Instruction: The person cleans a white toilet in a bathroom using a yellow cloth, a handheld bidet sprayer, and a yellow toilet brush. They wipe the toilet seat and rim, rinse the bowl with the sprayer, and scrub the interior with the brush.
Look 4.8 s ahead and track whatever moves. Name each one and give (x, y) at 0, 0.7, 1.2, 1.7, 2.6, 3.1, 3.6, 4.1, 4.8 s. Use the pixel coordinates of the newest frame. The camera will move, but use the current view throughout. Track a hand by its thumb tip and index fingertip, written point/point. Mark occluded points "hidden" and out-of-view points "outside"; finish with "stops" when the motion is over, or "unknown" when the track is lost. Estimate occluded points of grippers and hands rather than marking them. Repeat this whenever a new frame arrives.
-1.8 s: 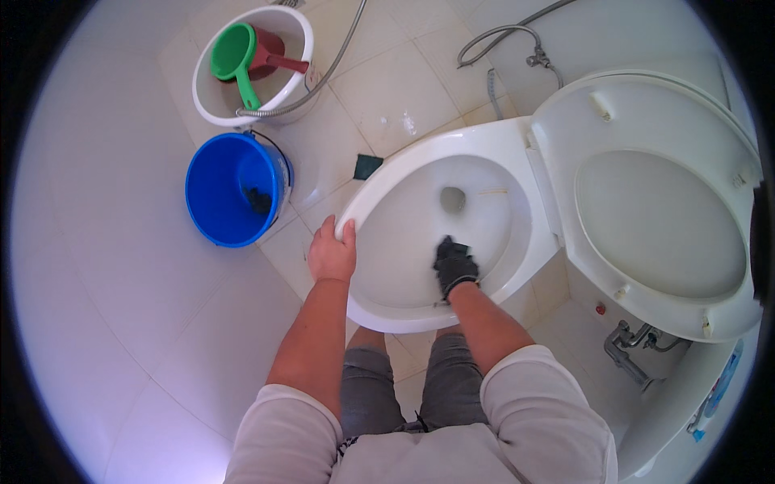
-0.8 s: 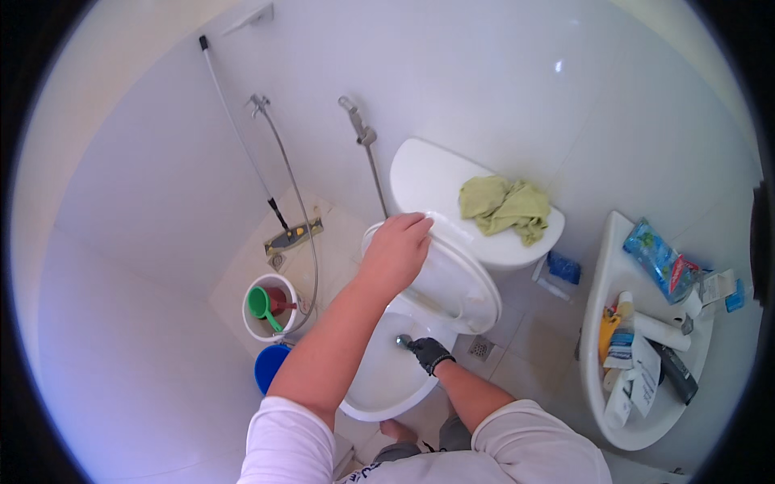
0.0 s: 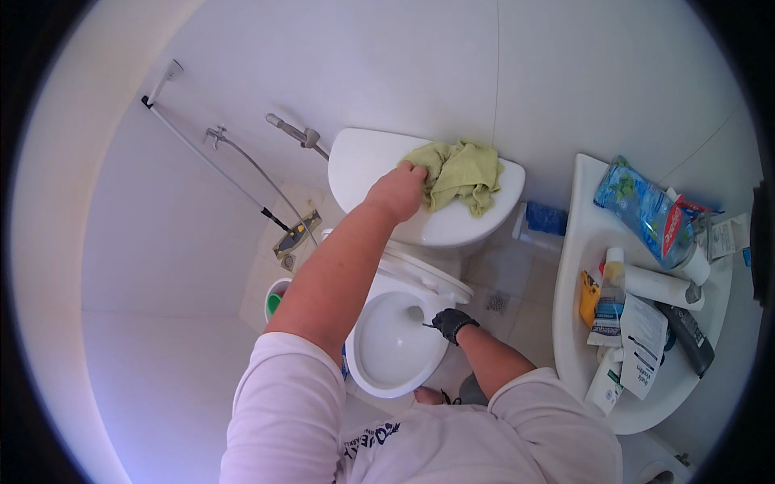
yellow cloth: (458, 174) (488, 176) stops
dark green scouring pad: (429, 325) (428, 322) (446, 321) (449, 323) (463, 321) (490, 292) (457, 318) (457, 318) hidden
left hand: (413, 191)/(419, 173) (402, 198)/(410, 173) (412, 191)/(410, 158) (411, 191)/(410, 158) (410, 200)/(406, 158) (301, 353)/(282, 327) (299, 403)/(283, 386) (289, 339)/(272, 318) (289, 179)/(272, 167)
right hand: (433, 327)/(435, 325) (428, 324)/(433, 324) (446, 321)/(450, 321) (452, 322)/(454, 321) (460, 320)/(466, 319) (497, 286)/(506, 282) (485, 287)/(485, 276) (447, 227)/(440, 225) (374, 176)/(366, 153)

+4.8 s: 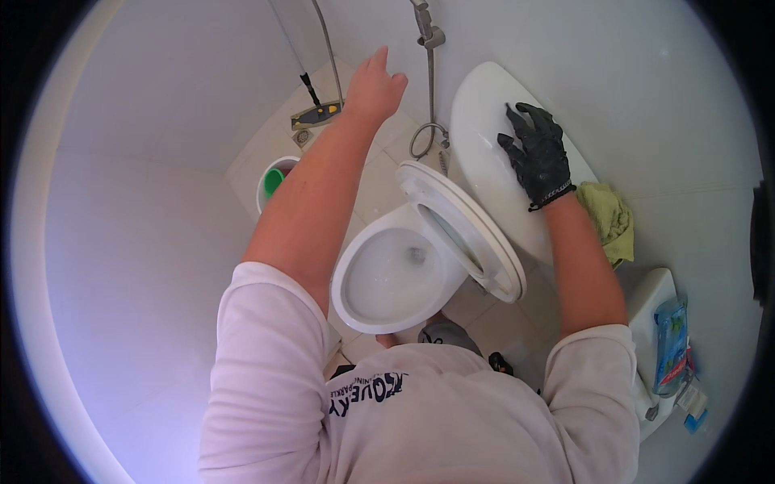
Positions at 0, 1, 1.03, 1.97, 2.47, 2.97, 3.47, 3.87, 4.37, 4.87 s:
chrome handheld bidet sprayer: (423, 18) outside outside (351, 301) (360, 272) (347, 250) (113, 125) (238, 231) (318, 299) (293, 285)
left hand: (399, 75)/(381, 49) outside outside (365, 300)/(357, 294) (370, 275)/(365, 271) (359, 249)/(354, 244) (109, 114)/(120, 105) (255, 230)/(255, 226) (329, 302)/(323, 295) (307, 289)/(302, 283)
right hand: (505, 140)/(511, 110) (504, 137)/(515, 112) (505, 138)/(515, 114) (376, 191)/(366, 183) (398, 213)/(392, 205) (380, 228)/(383, 226) (429, 233)/(428, 245) (370, 207)/(370, 226) (372, 202)/(369, 220) (329, 239)/(331, 227)

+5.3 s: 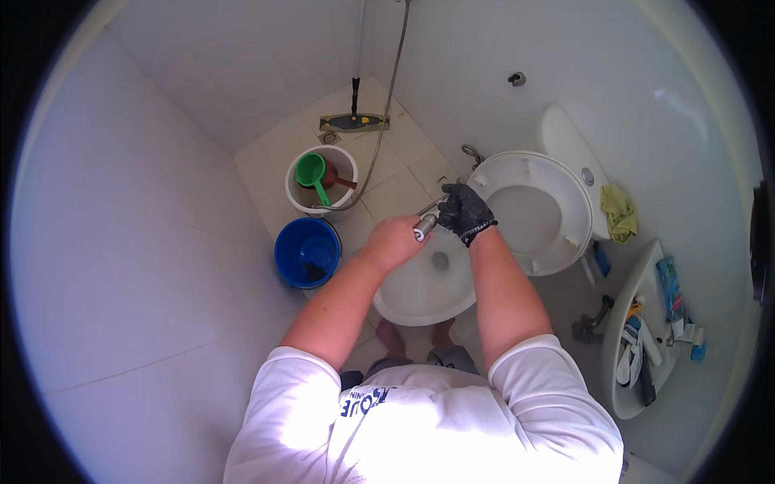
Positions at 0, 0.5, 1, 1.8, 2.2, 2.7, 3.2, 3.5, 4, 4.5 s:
chrome handheld bidet sprayer: (424, 226) (415, 249) (459, 291) (374, 294) (375, 313) (395, 299) (396, 225) (423, 122) (504, 52) (527, 92)
left hand: (431, 235)/(416, 233) (420, 257)/(409, 254) (462, 295)/(455, 294) (388, 299)/(383, 299) (384, 316)/(380, 316) (401, 303)/(399, 305) (403, 234)/(394, 226) (440, 128)/(430, 126) (519, 56)/(509, 54) (545, 96)/(524, 96)
right hand: (448, 188)/(439, 186) (496, 235)/(496, 249) (530, 357)/(526, 344) (530, 366)/(526, 356) (520, 371)/(514, 361) (515, 358)/(517, 355) (560, 291)/(564, 295) (598, 214)/(598, 212) (573, 184)/(585, 168) (563, 147)/(573, 120)

